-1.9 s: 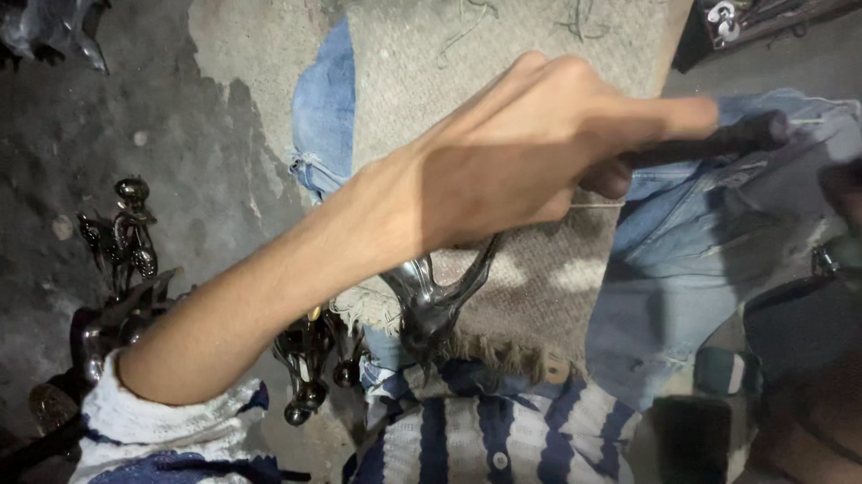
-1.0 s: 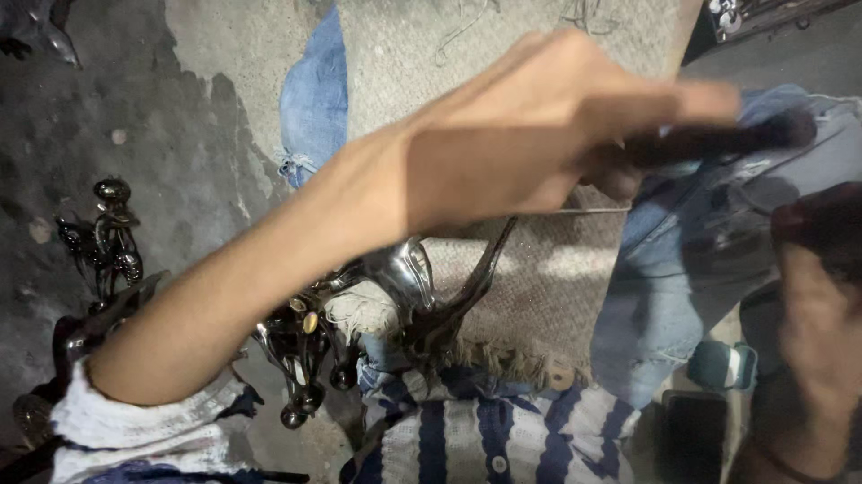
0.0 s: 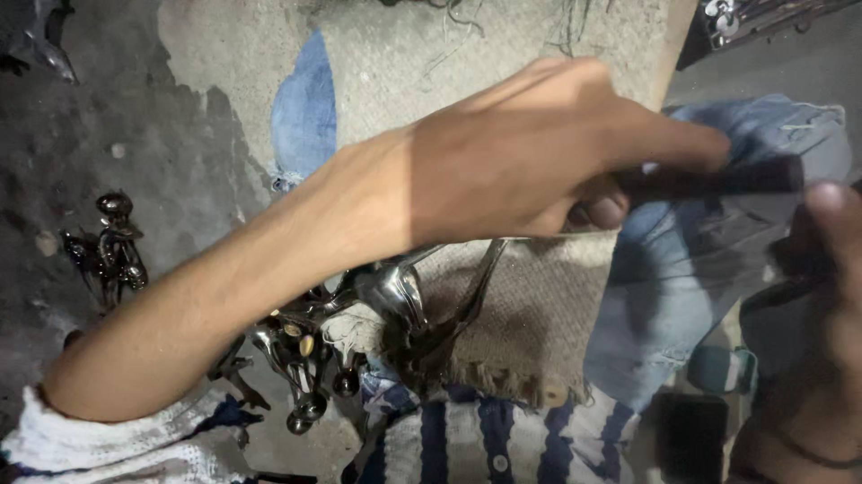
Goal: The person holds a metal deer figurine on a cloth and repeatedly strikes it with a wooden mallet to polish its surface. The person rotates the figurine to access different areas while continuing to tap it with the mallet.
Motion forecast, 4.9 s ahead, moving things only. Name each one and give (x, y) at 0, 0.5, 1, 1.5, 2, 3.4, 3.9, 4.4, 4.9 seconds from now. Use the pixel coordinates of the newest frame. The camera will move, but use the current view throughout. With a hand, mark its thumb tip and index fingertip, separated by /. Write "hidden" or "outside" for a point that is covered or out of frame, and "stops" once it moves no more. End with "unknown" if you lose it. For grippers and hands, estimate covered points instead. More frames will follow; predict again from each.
dark metal chisel: (694, 181) (634, 166) (611, 111) (630, 124) (690, 136) (553, 87) (594, 82) (660, 111) (671, 124)
wooden mallet stick: (824, 242) (804, 95) (851, 121) hidden hidden outside outside outside outside
left hand: (654, 178)/(703, 181) (585, 180)/(638, 167) (578, 157)/(613, 62) (584, 167)/(644, 66) (628, 160)/(726, 69) (555, 143)/(568, 89) (577, 135)/(604, 47) (620, 141)/(709, 36) (621, 160)/(710, 66)
right hand: (803, 250)/(800, 242) (755, 99)/(802, 41) (737, 179)/(801, 145) (788, 94)/(833, 68) outside (840, 62)/outside (769, 26)/outside outside outside

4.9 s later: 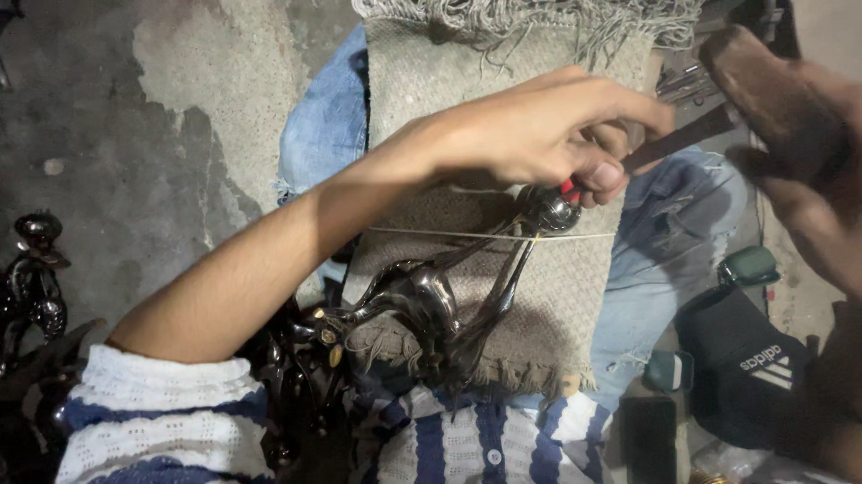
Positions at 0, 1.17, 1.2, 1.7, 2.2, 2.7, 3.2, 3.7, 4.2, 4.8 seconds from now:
dark metal chisel: (660, 148) (593, 121) (592, 120) (563, 108) (601, 107) (606, 111) (630, 122) (624, 126) (596, 108) (558, 113)
wooden mallet stick: (778, 108) hidden hidden hidden (768, 38) (775, 38) (758, 60) (776, 62) (771, 43) (659, 38)
left hand: (626, 173)/(682, 110) (583, 153)/(597, 116) (584, 153)/(595, 117) (575, 138)/(570, 107) (595, 149)/(605, 89) (608, 156)/(616, 112) (609, 160)/(640, 134) (604, 162)/(629, 128) (579, 154)/(597, 122) (565, 153)/(561, 132)
right hand: (762, 141)/(764, 145) (671, 66)/(668, 63) (669, 67)/(667, 64) (677, 67)/(673, 61) (672, 76)/(665, 69) (720, 95)/(713, 90) (694, 109)/(688, 104) (686, 106)/(691, 105) (678, 100)/(688, 89) (606, 82)/(621, 65)

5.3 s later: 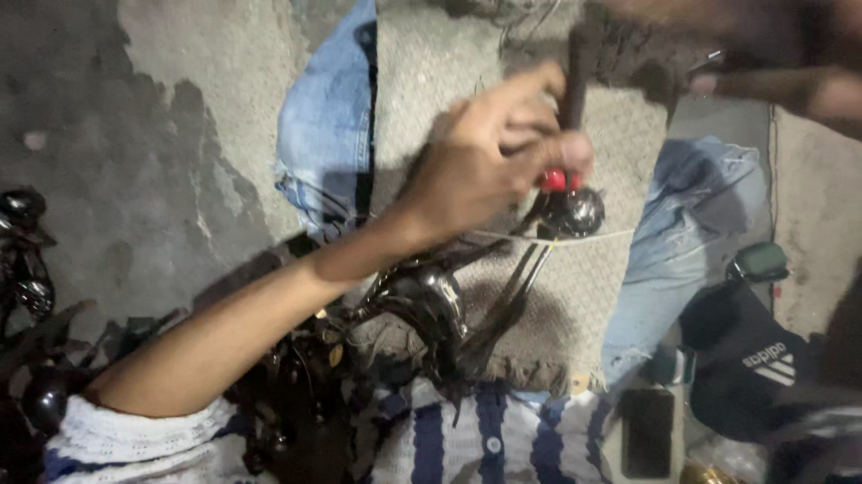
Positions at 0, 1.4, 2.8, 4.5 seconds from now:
dark metal deer figurine: (447, 296) (440, 359) (472, 399) (472, 399)
dark metal chisel: (575, 101) outside outside hidden
wooden mallet stick: (714, 20) (471, 424) (763, 366) (734, 259)
left hand: (586, 134)/(576, 114) outside outside unknown
right hand: (683, 76)/(703, 65) (471, 449)/(473, 424) (629, 375)/(670, 361) (659, 273)/(700, 256)

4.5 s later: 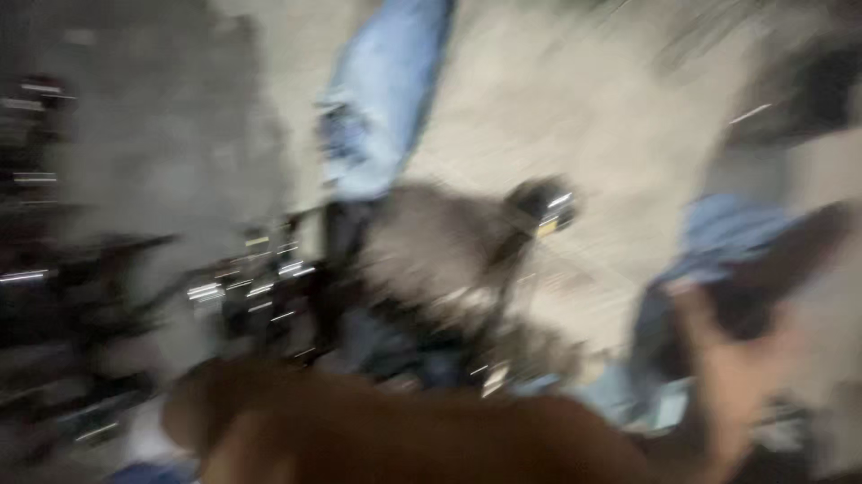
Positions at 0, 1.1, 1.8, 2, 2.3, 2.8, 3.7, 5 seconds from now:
dark metal deer figurine: (496, 329) (496, 329) (496, 329) (496, 329) (496, 329) (514, 351) (475, 341) (475, 341)
dark metal chisel: hidden (660, 181) (662, 205) (650, 215) (600, 197) (495, 258) (513, 131) (643, 214)
wooden mallet stick: (761, 282) (778, 244) (818, 262) (817, 273) (739, 312) (569, 399) (717, 342) (721, 261)
right hand: (682, 285)/(725, 277) (700, 247)/(759, 229) (753, 270)/(851, 221) (751, 281)/(845, 246) (661, 327)/(700, 287) (472, 391)/(510, 326) (614, 371)/(629, 344) (667, 292)/(692, 270)

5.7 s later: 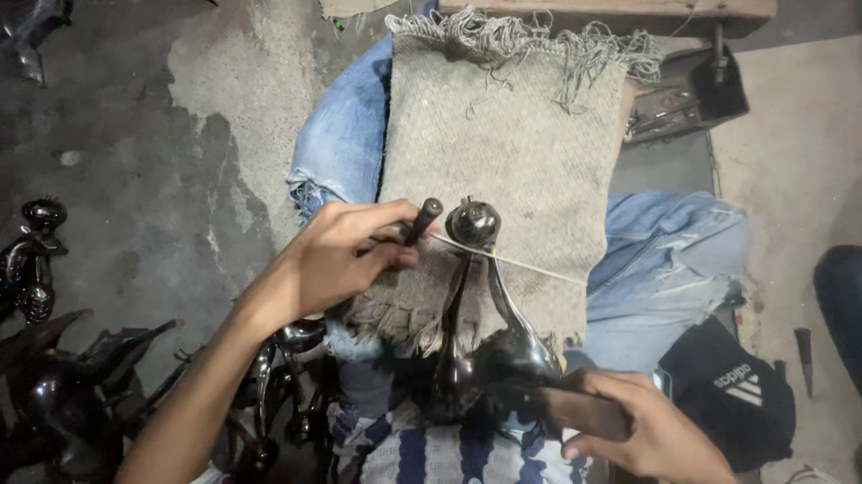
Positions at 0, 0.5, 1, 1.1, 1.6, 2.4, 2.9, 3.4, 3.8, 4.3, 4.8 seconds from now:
dark metal deer figurine: (488, 343) (476, 370) (447, 370) (440, 367) (454, 345) (450, 360) stops
dark metal chisel: (418, 226) (424, 236) (380, 228) (386, 231) (400, 211) (571, 193) (582, 220) (587, 221) (583, 215) (576, 205) (540, 213)
wooden mallet stick: (572, 410) (484, 475) outside outside (361, 481) (745, 288) (675, 240) (665, 252) (679, 239) (683, 200) (715, 141)
white string: (492, 255) (485, 262) (475, 256) (474, 252) (485, 258) (490, 251) stops
left hand: (411, 246)/(436, 218) (407, 252)/(429, 211) (358, 256)/(377, 217) (355, 255)/(383, 218) (396, 238)/(409, 202) (550, 223)/(582, 181) (555, 238)/(600, 204) (556, 242)/(608, 211) (554, 237)/(605, 195) (519, 209)/(587, 180) (520, 212)/(532, 211)
right hand: (565, 449)/(559, 406) outside/(530, 435) outside/(420, 404) outside/(403, 401) outside/(431, 400) (691, 272)/(718, 261) (636, 261)/(666, 247) (635, 269)/(710, 228) (654, 259)/(724, 203) (689, 235)/(802, 133) (723, 207)/(703, 160)

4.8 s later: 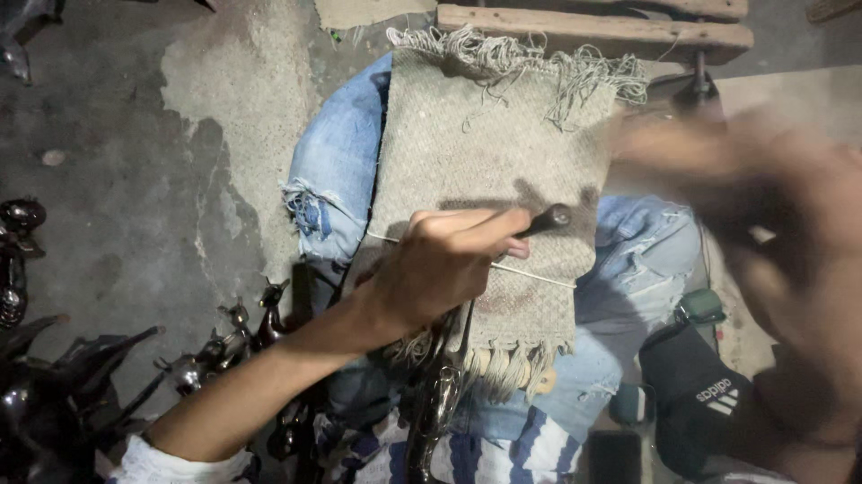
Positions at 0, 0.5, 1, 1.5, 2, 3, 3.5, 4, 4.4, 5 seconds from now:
dark metal chisel: (533, 226) (519, 222) (442, 151) (568, 224) (572, 233) (558, 195) (574, 221) (560, 204) (526, 192) (528, 194)
wooden mallet stick: (700, 161) (680, 152) (765, 240) (724, 271) (755, 242) (715, 252) (690, 227) (751, 178) (739, 83) (755, 116)
left hand: (514, 224)/(525, 223) (505, 234)/(516, 231) (470, 176)/(474, 172) (523, 226)/(580, 205) (533, 229)/(592, 216) (540, 226)/(567, 197) (543, 229)/(595, 207) (504, 208)/(561, 182) (513, 208)/(525, 183) (508, 201)/(530, 187)
right hand: (708, 223)/(690, 179) (687, 199)/(657, 133) (691, 244)/(744, 204) (640, 268)/(653, 264) (669, 264)/(713, 235) (638, 277)/(691, 235) (642, 261)/(679, 209) (692, 214)/(732, 148) (676, 165)/(684, 99) (690, 175)/(718, 109)

